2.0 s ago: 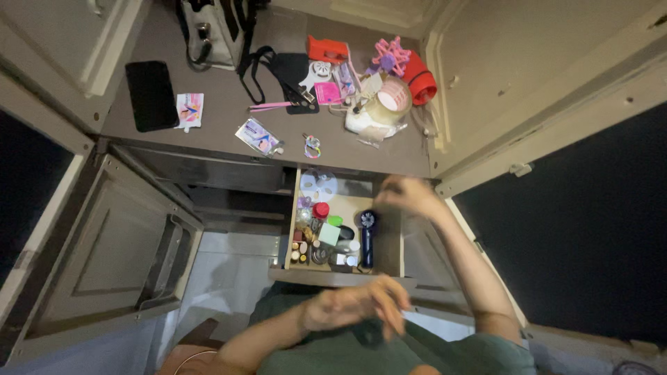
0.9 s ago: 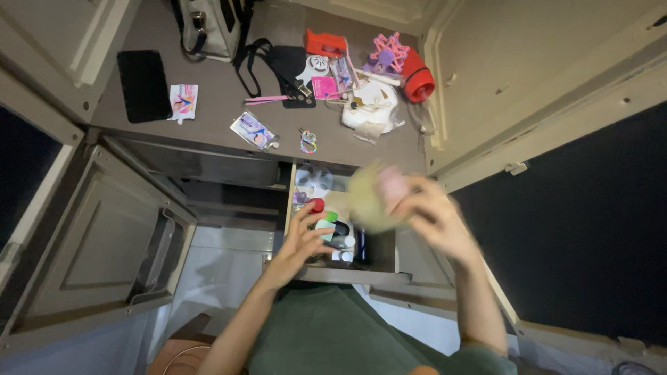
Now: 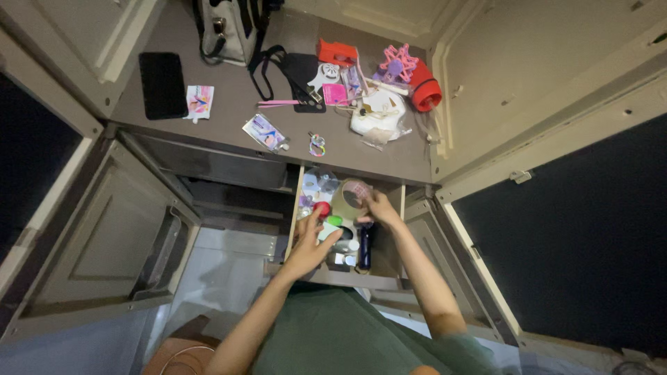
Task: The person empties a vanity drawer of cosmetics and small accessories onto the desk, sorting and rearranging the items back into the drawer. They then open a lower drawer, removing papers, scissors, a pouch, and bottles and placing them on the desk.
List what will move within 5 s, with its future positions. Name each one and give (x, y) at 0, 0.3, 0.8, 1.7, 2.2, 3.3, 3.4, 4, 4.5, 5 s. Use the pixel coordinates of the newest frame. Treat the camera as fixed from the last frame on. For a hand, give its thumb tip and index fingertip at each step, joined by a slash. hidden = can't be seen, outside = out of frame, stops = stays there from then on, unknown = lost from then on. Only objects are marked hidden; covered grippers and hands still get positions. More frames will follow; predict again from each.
roll of clear packing tape: (353, 199) (352, 186) (356, 188) (355, 190) (361, 186) (361, 186) (361, 186) (361, 186) (361, 186) hidden
wooden vanity drawer: (344, 228) (344, 228) (343, 230) (341, 243) (345, 236) stops
red cylindrical pump with hose: (423, 87) (423, 87) (423, 87) (423, 87) (423, 87) (462, 39) (485, 13) (476, 131) (444, 187) (375, 206)
left hand: (338, 235)/(319, 205) (327, 284)/(322, 253) (324, 300)/(322, 284) (318, 313)/(315, 295) (326, 314)/(320, 289) (331, 251)/(331, 241) (344, 238)/(344, 232) (378, 152)/(408, 166) (410, 186)/(413, 173) (368, 209)/(379, 197)
right hand: (362, 193)/(356, 192) (362, 176)/(361, 171) (364, 183)/(371, 173) (342, 195)/(351, 184) (349, 207)/(353, 200) (449, 56)/(497, 31) (470, 41)/(526, 10) (478, 192)/(529, 134) (453, 223)/(455, 199) (416, 231)/(419, 207)

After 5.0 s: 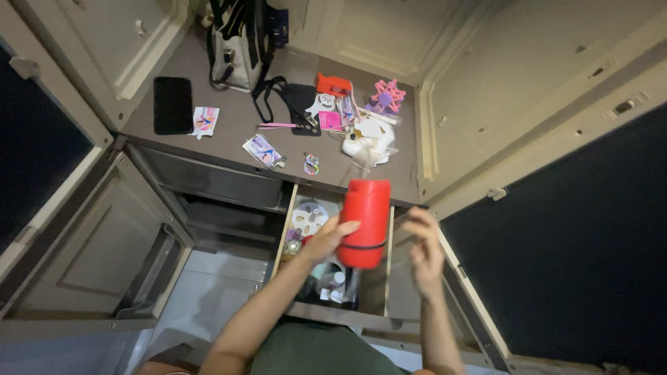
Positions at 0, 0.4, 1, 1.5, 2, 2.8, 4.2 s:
red cylindrical pump with hose: (365, 223) (349, 237) (357, 206) (334, 211) (321, 199) stops
left hand: (358, 225)/(369, 216) (337, 235)/(354, 226) (360, 224)/(351, 194) (346, 207)/(350, 209) (344, 207)/(347, 204) (267, 242)/(283, 235) (241, 245)/(263, 236)
right hand: (404, 247)/(406, 223) (365, 222)/(359, 207) (359, 238)/(365, 193) (339, 235)/(344, 195) (321, 213)/(332, 189) (318, 209)/(321, 186) (390, 99)/(402, 79)

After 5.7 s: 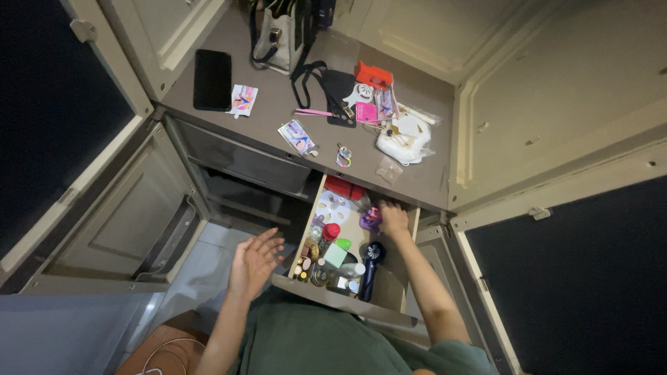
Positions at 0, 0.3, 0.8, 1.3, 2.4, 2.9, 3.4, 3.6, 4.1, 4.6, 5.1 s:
red-orange plastic box: (374, 76) (374, 76) (374, 76) (374, 76) (390, 42) (371, 225) (350, 231) (347, 227) (342, 232) (347, 224) (350, 217)
left hand: (250, 239)/(275, 231) (256, 238)/(279, 231) (257, 238)/(280, 231) (246, 241)/(266, 232) (239, 243)/(258, 237) (250, 243)/(268, 239) stops
right hand: (381, 224)/(380, 200) (377, 224)/(381, 199) (407, 199)/(403, 202) (411, 83)/(405, 95) (393, 56)/(402, 27) (380, 235)/(368, 217) (354, 237)/(355, 216) (351, 237)/(352, 219) (343, 243)/(344, 223) (346, 235)/(349, 218) (339, 221)/(357, 206)

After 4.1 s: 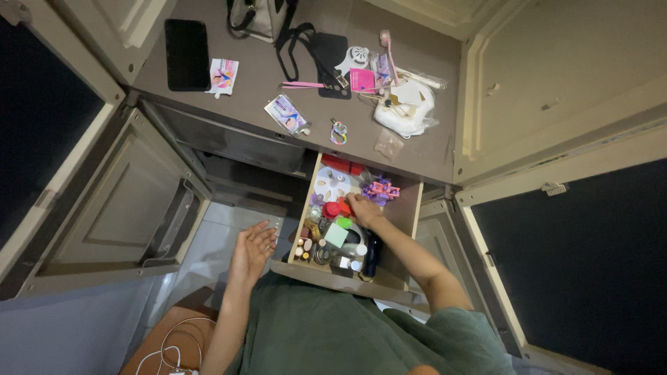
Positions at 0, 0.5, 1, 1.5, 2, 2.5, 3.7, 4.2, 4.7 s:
red-orange plastic box: (344, 207) (349, 199) (351, 192) (349, 198) stops
pink toothbrush and clear-wrapped stick bundle: (390, 57) (390, 57) (390, 57) (390, 57) (390, 57) (387, 57) (481, 10) (481, 87) (327, 237)
left hand: (251, 227)/(268, 222) (250, 228)/(267, 223) (251, 227)/(268, 221) (248, 226)/(266, 222) (255, 222)/(272, 217) (237, 224)/(254, 216) (247, 217)/(264, 211) (252, 216)/(267, 207) (326, 243)/(328, 232)
right hand: (345, 219)/(346, 198) (348, 210)/(350, 192) (340, 196)/(359, 180) (343, 193)/(355, 187) (395, 136)/(394, 135) (387, 52)/(388, 45) (462, 14)/outside (457, 100)/(448, 97) (339, 247)/(322, 242)

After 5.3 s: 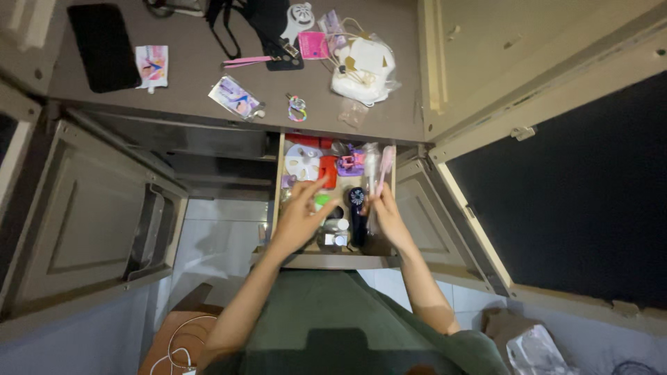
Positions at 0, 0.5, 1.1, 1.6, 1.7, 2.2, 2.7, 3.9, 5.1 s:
pink toothbrush and clear-wrapped stick bundle: (377, 182) (347, 211) (345, 220) stops
cream-colored cable: (353, 60) (353, 60) (353, 60) (353, 60) (353, 60) (355, 53) outside (336, 176) (306, 167)
left hand: (335, 205)/(326, 179) (297, 214)/(297, 201) (295, 217)/(297, 205) (282, 216)/(286, 206) (278, 213)/(284, 204) (268, 212)/(270, 202) (274, 195)/(271, 181) (335, 173)/(342, 164) (260, 197)/(265, 187)
right hand: (372, 196)/(368, 192) (339, 214)/(352, 206) (341, 219)/(344, 219) (382, 150)/(381, 156) (399, 96)/(400, 96) (354, 60)/(356, 53) outside (336, 183)/(328, 175) (366, 137)/(349, 124)

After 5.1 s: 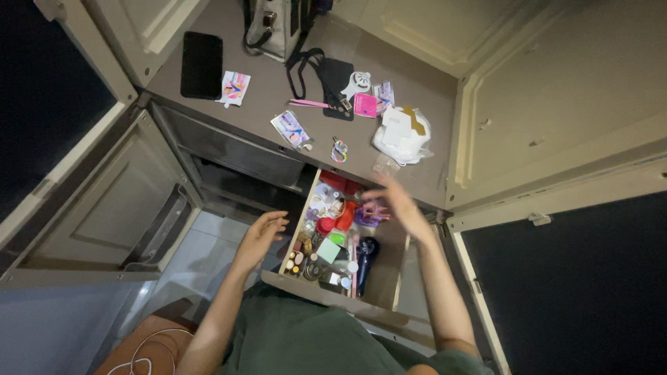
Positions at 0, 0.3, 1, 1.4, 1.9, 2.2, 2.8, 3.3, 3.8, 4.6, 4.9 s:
small white paper cards: (397, 123) (397, 123) (403, 107) (333, 189) (349, 196) (357, 197) (312, 247) (341, 230) (360, 203) (352, 195) (359, 221)
yellow paper pieces: (415, 122) (415, 122) (388, 135) (318, 218) (316, 227) (307, 214) (310, 226) (334, 235) hidden hidden (365, 204)
left hand: (278, 222)/(285, 214) (277, 226)/(283, 216) (266, 223)/(273, 214) (324, 221)/(325, 205) (313, 226)/(314, 209) (303, 219)/(301, 207) (306, 245)/(311, 237) (310, 245)/(310, 236) (294, 239)/(298, 232) (285, 239)/(289, 231) (286, 241)/(292, 236)
right hand: (392, 191)/(378, 177) (427, 122)/(426, 113) (402, 120)/(408, 99) (343, 198)/(347, 181) (362, 199)/(360, 193) (367, 204)/(358, 199) (322, 248)/(331, 236) (354, 237)/(362, 229) (372, 209)/(369, 200) (361, 190)/(364, 181) (369, 219)/(370, 215)

